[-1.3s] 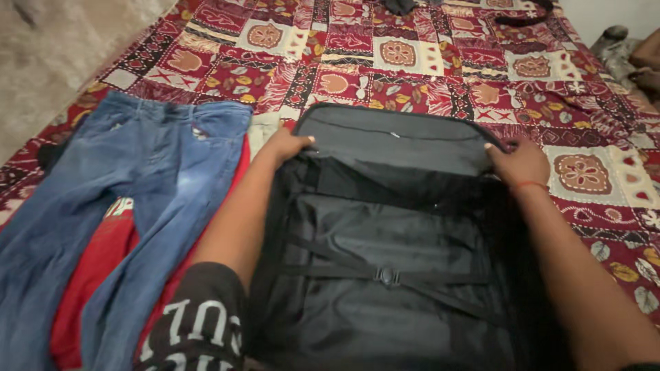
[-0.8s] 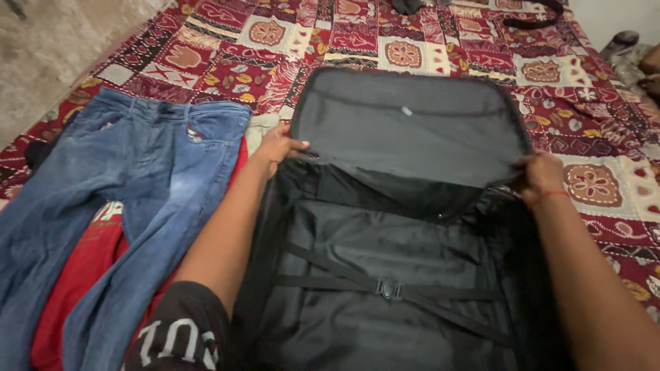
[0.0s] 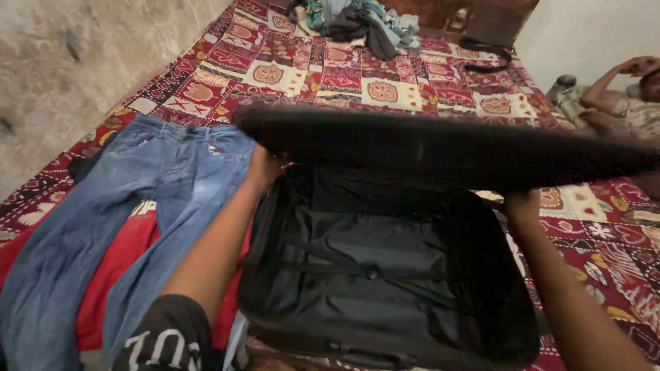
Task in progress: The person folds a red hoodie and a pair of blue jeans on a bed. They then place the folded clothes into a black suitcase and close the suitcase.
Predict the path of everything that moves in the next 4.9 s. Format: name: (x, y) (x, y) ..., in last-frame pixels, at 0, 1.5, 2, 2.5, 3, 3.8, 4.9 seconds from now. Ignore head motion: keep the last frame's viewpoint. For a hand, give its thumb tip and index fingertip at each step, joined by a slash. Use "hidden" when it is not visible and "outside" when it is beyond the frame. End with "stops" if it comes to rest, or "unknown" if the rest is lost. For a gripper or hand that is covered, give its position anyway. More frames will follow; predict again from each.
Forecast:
dark suitcase with orange corners: (387, 247) (396, 263) (398, 267) (398, 266) (397, 266) (395, 269) (390, 262)
left hand: (286, 148)/(289, 137) (286, 258)/(278, 226) (287, 264)/(279, 232) (286, 264)/(280, 233) (287, 264)/(281, 234) (286, 264)/(280, 236) (280, 258)/(274, 230)
right hand: (502, 185)/(506, 168) (506, 209)/(503, 202) (473, 186)/(459, 184) (466, 184)/(450, 186) (462, 177)/(454, 173) (469, 185)/(463, 182) (522, 222)/(515, 215)

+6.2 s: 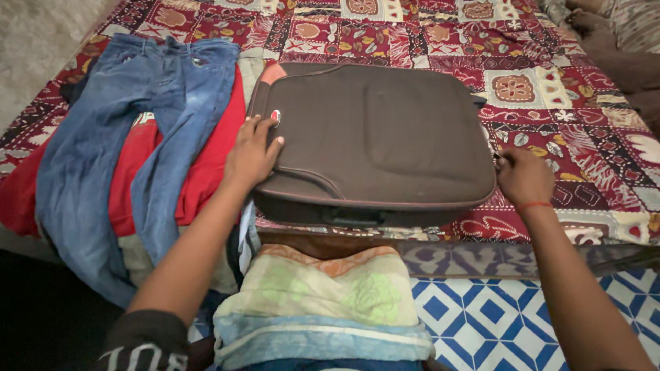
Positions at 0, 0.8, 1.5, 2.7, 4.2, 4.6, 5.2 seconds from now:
left hand: (280, 139)/(272, 119) (278, 141)/(272, 121) (277, 140)/(272, 121) (439, 211)/(430, 221) (353, 214)/(340, 220) (346, 216)/(334, 221) (295, 204)/(289, 208)
right hand: (501, 159)/(501, 155) (517, 182)/(516, 180) (491, 221)/(491, 213) (433, 228)/(439, 212) (439, 211)/(451, 199) (443, 210)/(453, 201) (428, 213)/(442, 202)

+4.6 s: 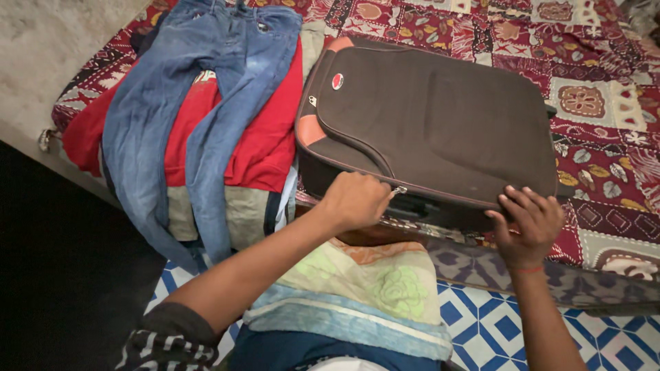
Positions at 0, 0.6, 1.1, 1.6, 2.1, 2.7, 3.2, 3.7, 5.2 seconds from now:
dark suitcase with orange corners: (428, 129) (429, 127) (425, 127) (423, 121) (420, 117) (428, 119) (431, 122) (426, 137) (429, 122)
left hand: (390, 195)/(376, 198) (342, 174)/(334, 177) (353, 179)/(345, 178) (308, 160)/(304, 157) (294, 112)/(288, 112) (311, 79)/(302, 78) (328, 35)/(324, 31) (350, 33)/(348, 34) (389, 129)/(392, 104)
right hand: (490, 208)/(503, 200) (475, 207)/(493, 198) (360, 176)/(364, 164) (361, 173)/(369, 166) (361, 171)/(367, 170) (360, 173)/(366, 172) (358, 180)/(364, 177) (354, 201)/(353, 194) (399, 131)/(413, 107)

